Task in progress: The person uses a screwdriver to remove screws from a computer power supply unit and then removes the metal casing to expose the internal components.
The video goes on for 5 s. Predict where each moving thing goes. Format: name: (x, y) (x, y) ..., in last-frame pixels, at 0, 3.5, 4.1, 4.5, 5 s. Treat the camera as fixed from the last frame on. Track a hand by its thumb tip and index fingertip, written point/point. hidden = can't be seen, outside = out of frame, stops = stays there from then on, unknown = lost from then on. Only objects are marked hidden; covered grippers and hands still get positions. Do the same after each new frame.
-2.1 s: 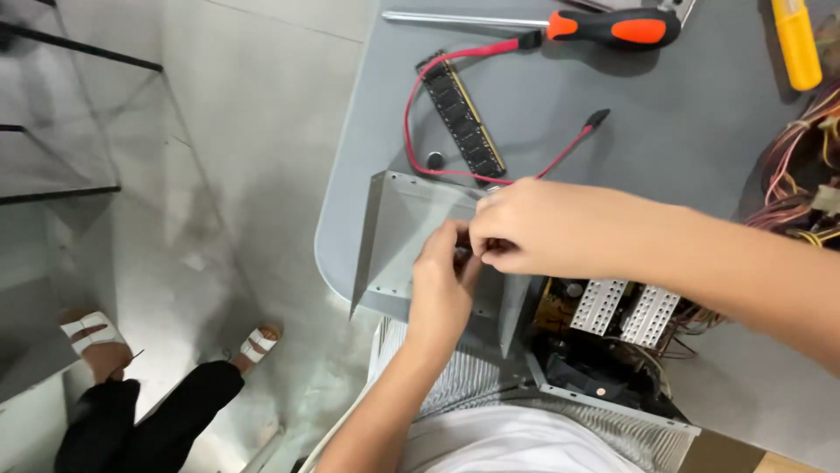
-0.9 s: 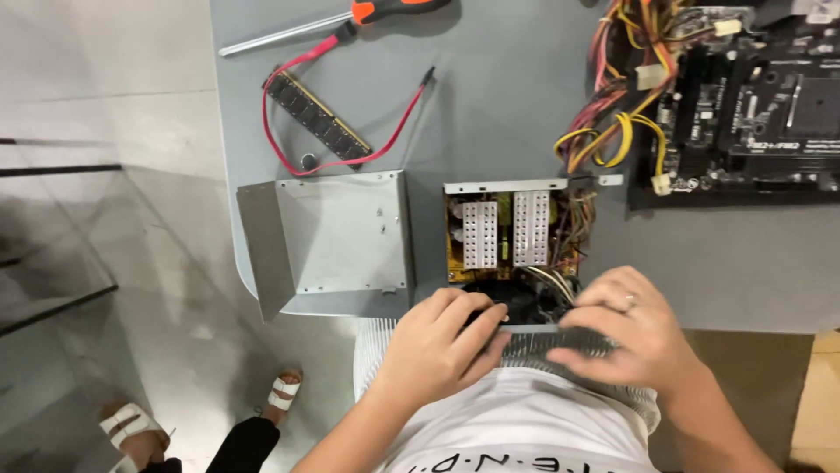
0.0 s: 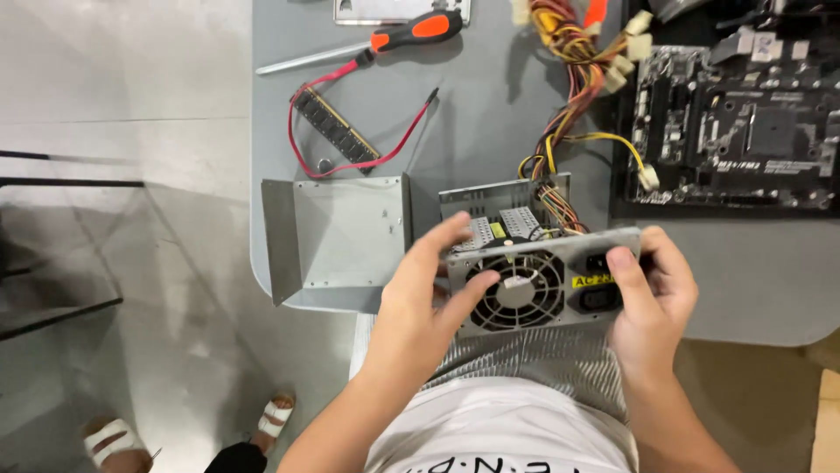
grey metal power supply unit with cables: (538, 269) (524, 221) (525, 231) (525, 220) (525, 212)
orange and black screwdriver: (377, 43) (658, 409) (622, 374) (649, 406) (659, 383)
black power supply fan: (516, 285) (495, 231) (498, 243) (498, 231) (495, 222)
left hand: (488, 280)/(463, 220) (498, 282)/(428, 165) (495, 289)/(451, 206) (487, 283)/(456, 191) (488, 276)/(453, 180)
right hand: (618, 248)/(625, 272) (674, 458)/outside unknown

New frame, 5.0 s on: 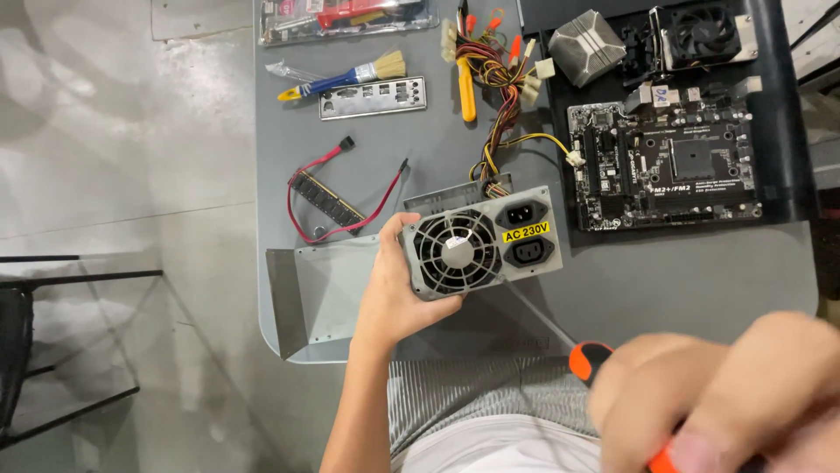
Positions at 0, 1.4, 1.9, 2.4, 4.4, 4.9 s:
grey metal power supply unit with cables: (479, 240) (496, 238) (497, 229) (494, 226) (452, 235) (479, 251)
orange and black screwdriver: (583, 355) (592, 336) (560, 351) (575, 343) hidden hidden
black power supply fan: (455, 251) (467, 254) (465, 240) (465, 237) (439, 242) (467, 266)
left hand: (456, 297)/(417, 221) (496, 278)/(498, 225) (502, 268)/(498, 207) (505, 271)/(494, 207) (423, 321)/(353, 220) (463, 314)/(426, 230)
right hand: (728, 471)/(709, 454) outside/(730, 404) (707, 442)/(621, 439) (769, 466)/(720, 455) unknown

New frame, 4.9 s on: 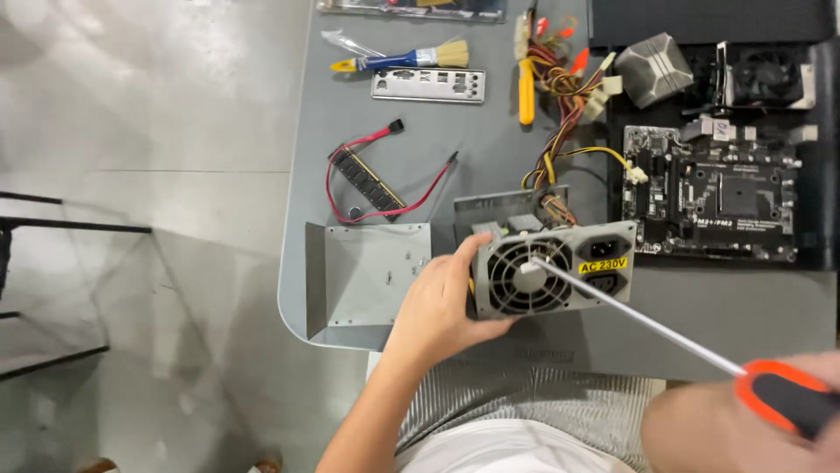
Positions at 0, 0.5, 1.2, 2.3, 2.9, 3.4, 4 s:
grey metal power supply unit with cables: (549, 263) (562, 302) (520, 274) (584, 282) (588, 292) (526, 266) (572, 294)
orange and black screwdriver: hidden (675, 372) (781, 466) outside (737, 414) (776, 408) outside
black power supply fan: (529, 276) (540, 315) (511, 311) (556, 295) (557, 312) stops
left hand: (511, 324)/(487, 232) (524, 364)/(496, 276) (526, 360)/(496, 268) (502, 296)/(506, 280) (503, 287)/(512, 274) stops

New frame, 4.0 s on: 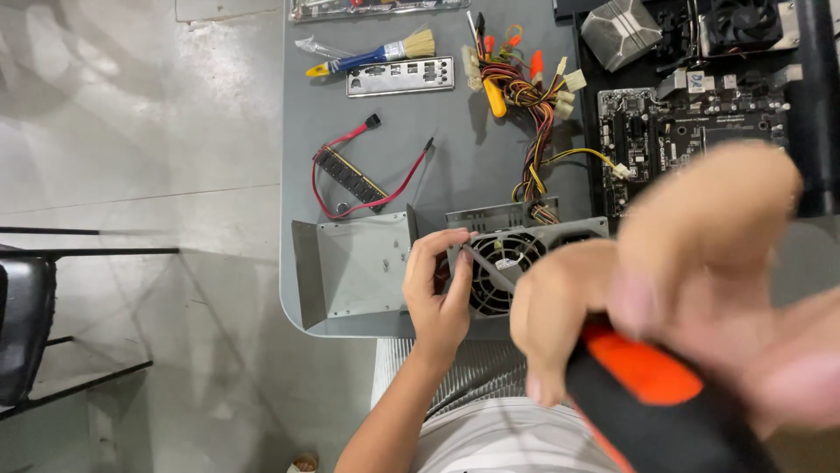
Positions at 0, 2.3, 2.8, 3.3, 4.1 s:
orange and black screwdriver: (597, 355) hidden (636, 292) (576, 309) (477, 333)

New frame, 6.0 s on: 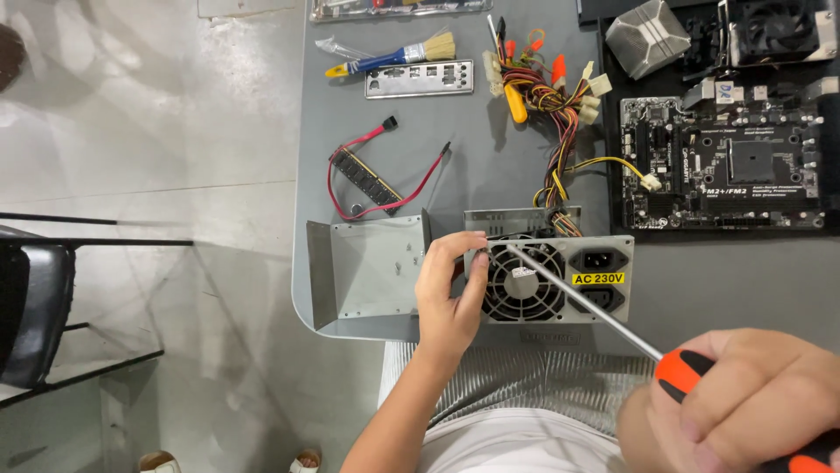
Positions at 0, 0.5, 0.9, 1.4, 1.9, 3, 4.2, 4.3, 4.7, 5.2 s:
orange and black screwdriver: (671, 367) (609, 291) (616, 273) (599, 264) (602, 269) (597, 270) (581, 257) stops
black power supply fan: (522, 281) (524, 283) (533, 282) (530, 273) (528, 268) (534, 245) (512, 234) stops
left hand: (478, 258)/(485, 246) (478, 253)/(483, 247) (491, 264)/(484, 248) (457, 237)/(490, 232) (487, 263)/(497, 240) (503, 231)/(505, 225) (474, 254)/(480, 251) (474, 253)/(483, 249) (480, 256)/(485, 249) (495, 253)/(488, 253)
right hand: (727, 446)/(741, 456) (632, 393)/(644, 344) (624, 368)/(639, 315) (634, 350)/(640, 298) (640, 358)/(645, 304) (623, 356)/(646, 311) (622, 340)/(641, 289) (622, 342)/(639, 291) (619, 344)/(638, 290) (616, 342)/(632, 291)

